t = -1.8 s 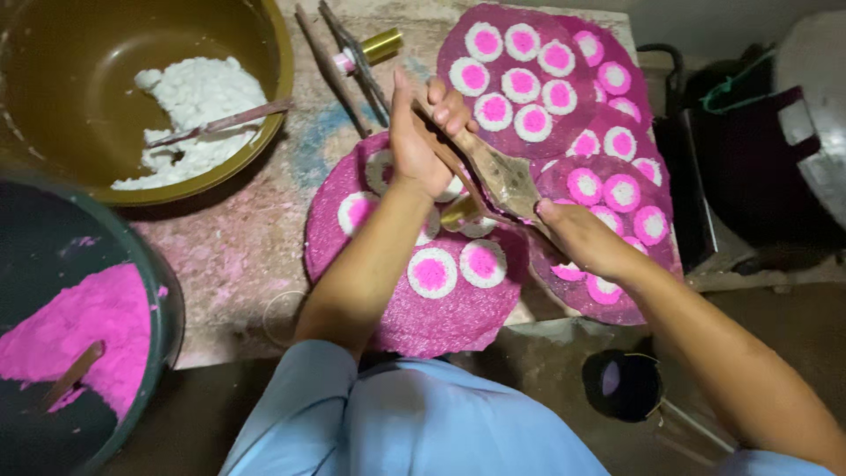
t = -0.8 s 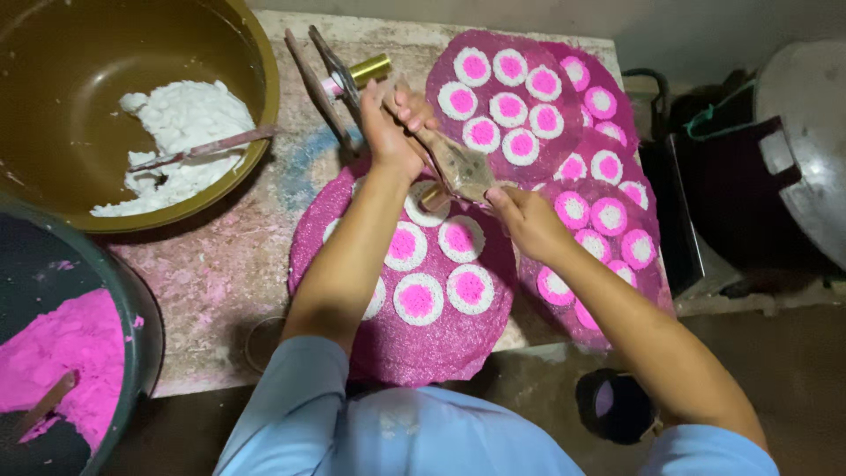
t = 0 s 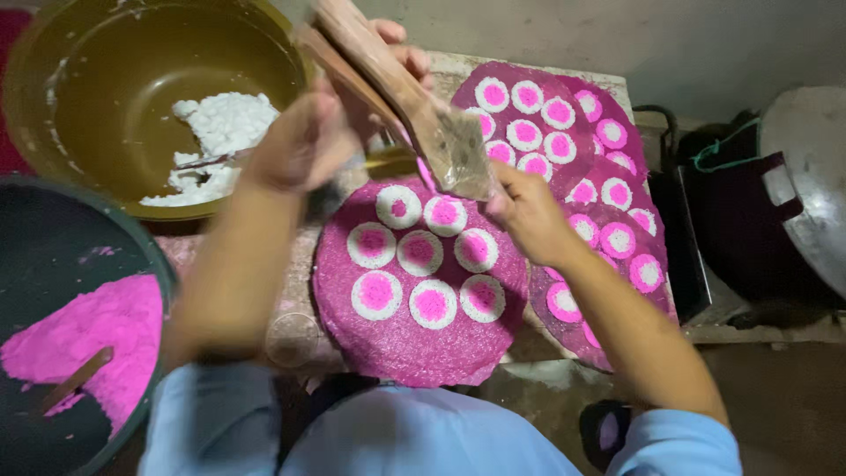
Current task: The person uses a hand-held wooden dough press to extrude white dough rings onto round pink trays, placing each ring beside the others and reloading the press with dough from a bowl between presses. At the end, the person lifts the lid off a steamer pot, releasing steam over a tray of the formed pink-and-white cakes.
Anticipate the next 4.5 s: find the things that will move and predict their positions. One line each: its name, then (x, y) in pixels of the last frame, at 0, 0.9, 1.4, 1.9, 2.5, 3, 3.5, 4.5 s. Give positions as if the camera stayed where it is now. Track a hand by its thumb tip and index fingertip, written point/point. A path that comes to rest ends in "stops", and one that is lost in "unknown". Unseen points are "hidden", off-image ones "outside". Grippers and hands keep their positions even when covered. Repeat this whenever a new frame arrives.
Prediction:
wooden dough press with brass nozzle for pink dough: (436, 139) outside (55, 382) (32, 412) (18, 380) (26, 297) (75, 281) (72, 329)
wooden spatula with pink dough: (77, 379) (77, 379) hidden hidden (38, 262) (98, 235) (87, 230) (90, 335)
left hand: (283, 61)/(374, 92) outside (90, 422)/(114, 397) (76, 447)/(83, 429) (72, 416)/(81, 396) (93, 309)/(90, 304) (129, 295)/(108, 273) (87, 325)/(51, 294)
right hand: (493, 203)/(462, 180) (213, 467)/(242, 430) (93, 274)/(31, 246) (211, 269)/(199, 260) (108, 247)/(16, 239) (160, 255)/(135, 232) (149, 264)/(117, 241) (151, 342)/(110, 334)

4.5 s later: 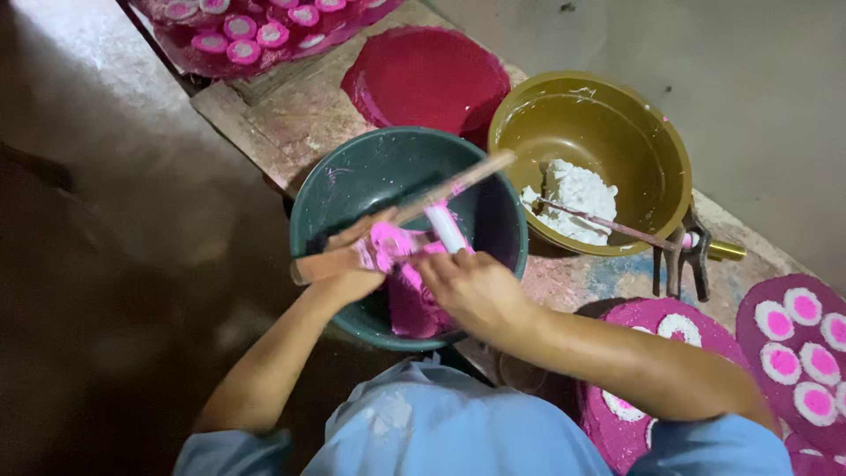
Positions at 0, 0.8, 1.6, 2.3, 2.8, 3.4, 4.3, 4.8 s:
wooden dough press with brass nozzle for pink dough: (386, 238) (383, 202) (287, 172) (512, 429) (664, 401) (707, 348) (755, 382) (775, 365)
wooden spatula with pink dough: (416, 255) (414, 217) (384, 287) (403, 294) stops
left hand: (394, 242)/(396, 210) (398, 209)/(379, 175) (314, 202)/(314, 191) (483, 446)/(501, 427) (600, 441)/(628, 421) (691, 239)/(702, 254) (740, 263)/(759, 278) (645, 278)/(656, 286)
right hand: (445, 289)/(431, 265) (450, 256)/(441, 229) (444, 299)/(420, 265) outside outside/(629, 447) (742, 399)/(698, 434) (798, 450)/(727, 468) (787, 429)/(741, 433)

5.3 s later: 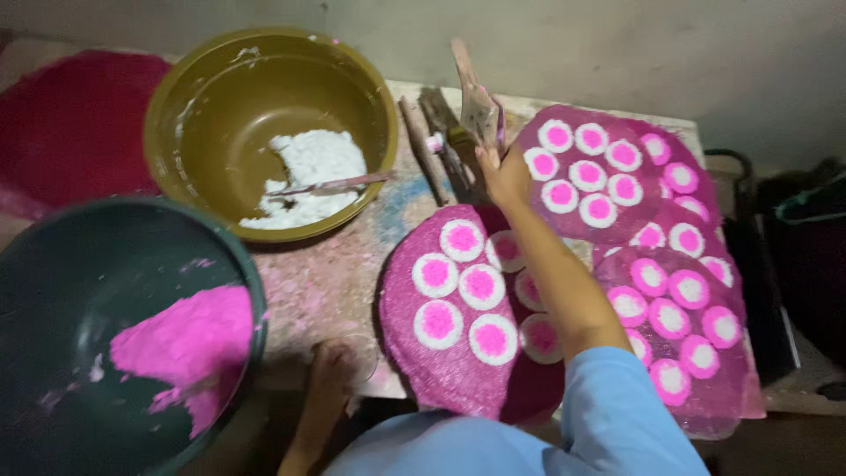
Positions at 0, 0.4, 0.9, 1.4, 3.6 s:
wooden dough press with brass nozzle for pink dough: (478, 116) (481, 199) (342, 297) (317, 288) hidden
left hand: (352, 355)/(356, 347) (329, 364)/(331, 350) (337, 299)/(337, 285) (314, 287)/(320, 276) (602, 349)/(570, 335)
right hand: (473, 140)/(502, 142) (506, 226)/(538, 194) (375, 341)/(374, 293) (328, 356)/(330, 309) outside

